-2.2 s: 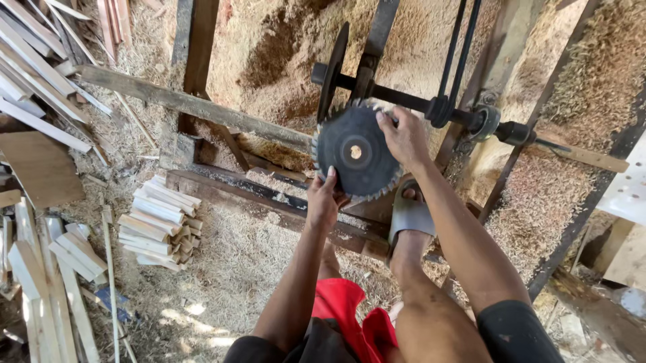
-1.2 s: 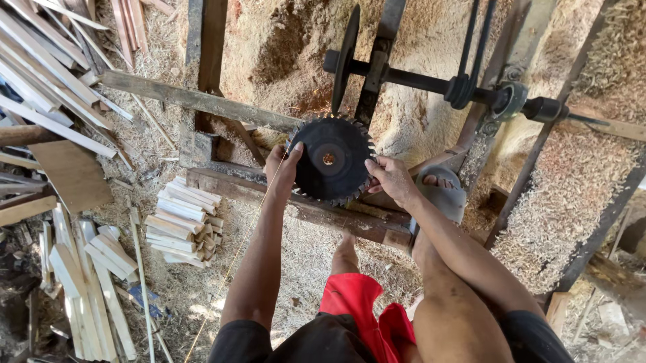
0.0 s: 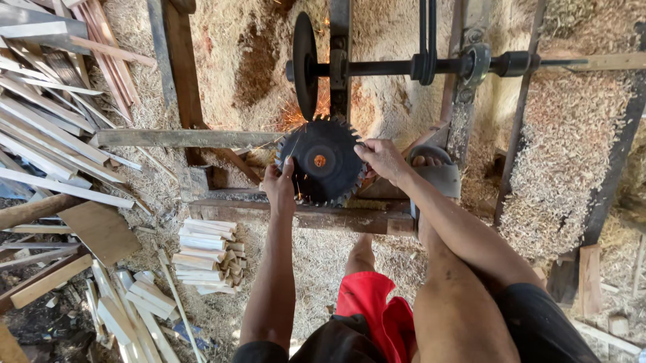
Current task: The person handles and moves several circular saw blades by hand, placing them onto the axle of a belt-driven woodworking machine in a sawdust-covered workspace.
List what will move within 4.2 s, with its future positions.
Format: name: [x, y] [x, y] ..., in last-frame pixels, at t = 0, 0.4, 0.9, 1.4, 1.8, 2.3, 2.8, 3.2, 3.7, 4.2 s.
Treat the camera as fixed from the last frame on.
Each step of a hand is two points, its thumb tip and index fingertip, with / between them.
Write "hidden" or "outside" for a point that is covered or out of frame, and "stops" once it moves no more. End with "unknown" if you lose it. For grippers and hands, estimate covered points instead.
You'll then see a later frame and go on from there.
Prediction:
toothed circular saw blade: [320, 160] [319, 157] [320, 152] [322, 151] [344, 143] [348, 123] [349, 121] [350, 120] [352, 120] [330, 166]
left hand: [289, 156]/[287, 161] [287, 152]/[286, 158] [288, 154]/[288, 162] [290, 157]/[292, 165] [317, 163]/[321, 167] [327, 151]/[331, 152] [330, 152]/[334, 155] [332, 152]/[336, 155] [336, 153]/[337, 154] [294, 177]/[300, 179]
right hand: [356, 147]/[362, 161] [354, 141]/[360, 154] [354, 130]/[364, 144] [356, 128]/[364, 140] [367, 103]/[372, 112] [353, 72]/[363, 76] [352, 67]/[363, 74] [352, 68]/[364, 74] [353, 68]/[363, 71] [366, 139]/[368, 148]

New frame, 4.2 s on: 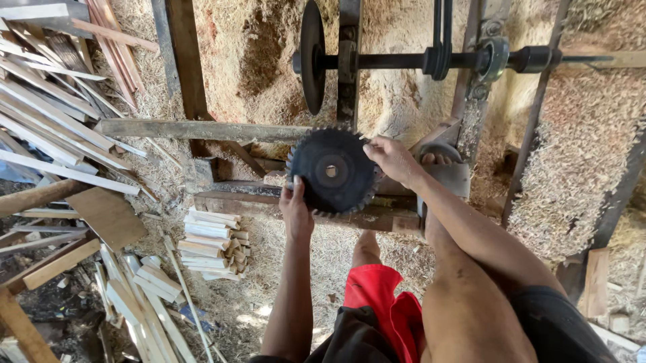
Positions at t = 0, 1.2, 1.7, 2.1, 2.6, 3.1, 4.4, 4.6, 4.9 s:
toothed circular saw blade: [331, 171] [328, 159] [324, 158] [324, 157] [327, 156] [330, 155] [352, 132] stops
left hand: [298, 181]/[303, 183] [293, 154]/[293, 168] [288, 152]/[289, 160] [288, 152]/[291, 158] [291, 154]/[295, 163] [292, 159]/[298, 167] [333, 162]/[335, 160] stops
right hand: [366, 147]/[368, 155] [367, 146]/[369, 156] [363, 149]/[364, 159] [363, 148]/[365, 158] [363, 138]/[368, 150] [365, 135]/[372, 148] [360, 81]/[374, 93] stops

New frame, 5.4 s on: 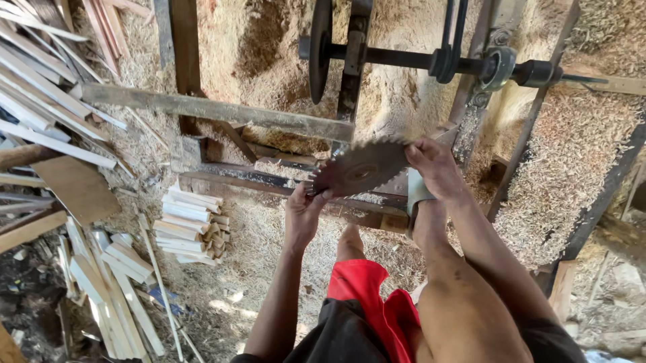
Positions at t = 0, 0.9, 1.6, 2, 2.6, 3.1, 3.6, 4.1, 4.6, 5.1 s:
toothed circular saw blade: [360, 170] [332, 162] [323, 152] [322, 154] [322, 154] [321, 150] [325, 148] [327, 151] [347, 136] [349, 129]
left hand: [329, 194]/[326, 190] [294, 161]/[299, 166] [286, 145]/[290, 153] [286, 149]/[290, 155] [286, 148]/[290, 157] [285, 146]/[288, 156] [287, 148]/[293, 156] [291, 160]/[298, 162] [320, 156]/[327, 158] [329, 161]/[331, 153]
right hand: [409, 151]/[399, 154] [368, 145]/[367, 152] [360, 143]/[357, 150] [358, 142]/[358, 151] [356, 142]/[358, 153] [355, 139]/[355, 148] [357, 130]/[362, 143] [361, 132]/[363, 142] [362, 95]/[370, 101] [356, 85]/[365, 85]

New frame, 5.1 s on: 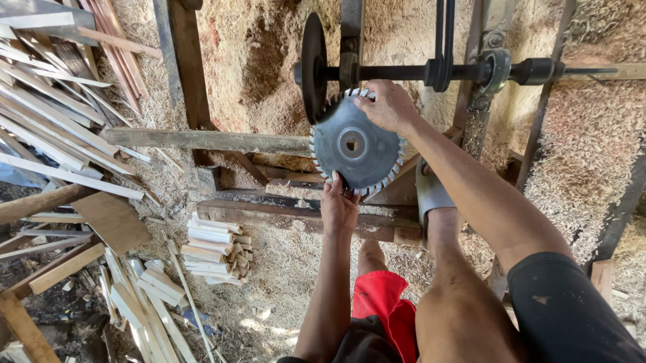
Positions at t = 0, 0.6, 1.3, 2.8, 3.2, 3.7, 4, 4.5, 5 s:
toothed circular saw blade: [352, 143] [353, 145] [364, 197] [328, 173] [329, 169] stops
left hand: [335, 178]/[337, 169] [336, 173]/[341, 171] [331, 224]/[331, 213] [292, 169]/[293, 180] [294, 165]/[295, 176] [291, 163]/[291, 174] [293, 164]/[293, 171] [292, 165]/[295, 176] [295, 168]/[296, 178]
right hand: [354, 99]/[363, 98] [352, 100]/[361, 99] [409, 181]/[402, 180] [364, 175]/[364, 178] [365, 170]/[364, 173] [362, 173]/[363, 177] [362, 170]/[366, 177] [363, 166]/[368, 173] [363, 164]/[366, 170]

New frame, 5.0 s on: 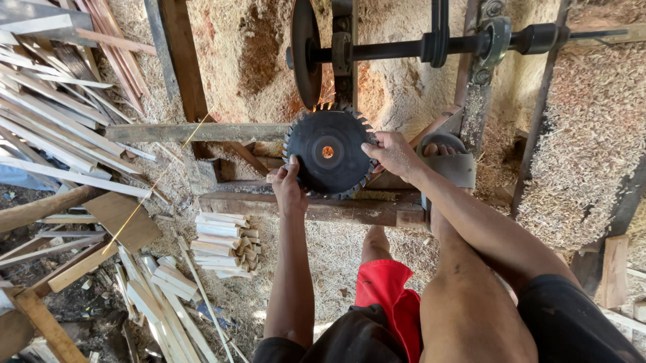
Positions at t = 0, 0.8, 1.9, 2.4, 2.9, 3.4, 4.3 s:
toothed circular saw blade: [328, 152] [349, 134] [356, 134] [373, 178] [334, 166] [328, 167] [327, 166]
left hand: [292, 154]/[294, 163] [321, 156]/[329, 158] [338, 163]/[341, 164] [343, 205]/[341, 197] [307, 176]/[307, 180] [296, 173]/[297, 177] [294, 168]/[293, 176]
right hand: [362, 146]/[365, 152] [372, 96]/[378, 107] [373, 98]/[383, 103] [423, 157]/[417, 159] [371, 150]/[369, 152] [364, 162]/[363, 165] [362, 161]/[365, 168]

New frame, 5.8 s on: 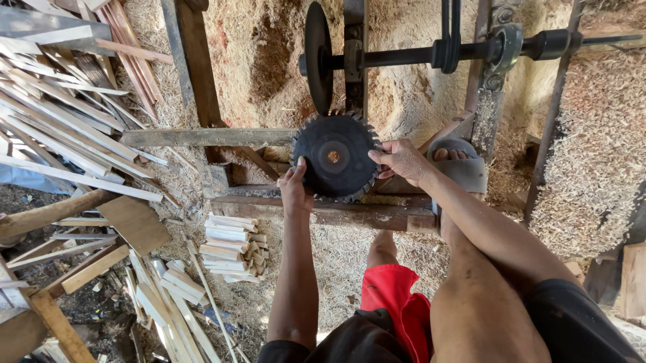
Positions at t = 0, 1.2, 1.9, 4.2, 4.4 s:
toothed circular saw blade: [333, 157] [338, 156] [361, 136] hidden hidden
left hand: [301, 156]/[303, 157] [306, 166]/[311, 164] [345, 165]/[346, 162] unknown
right hand: [367, 152]/[367, 159] [369, 144]/[374, 151] [374, 94]/[380, 98] unknown

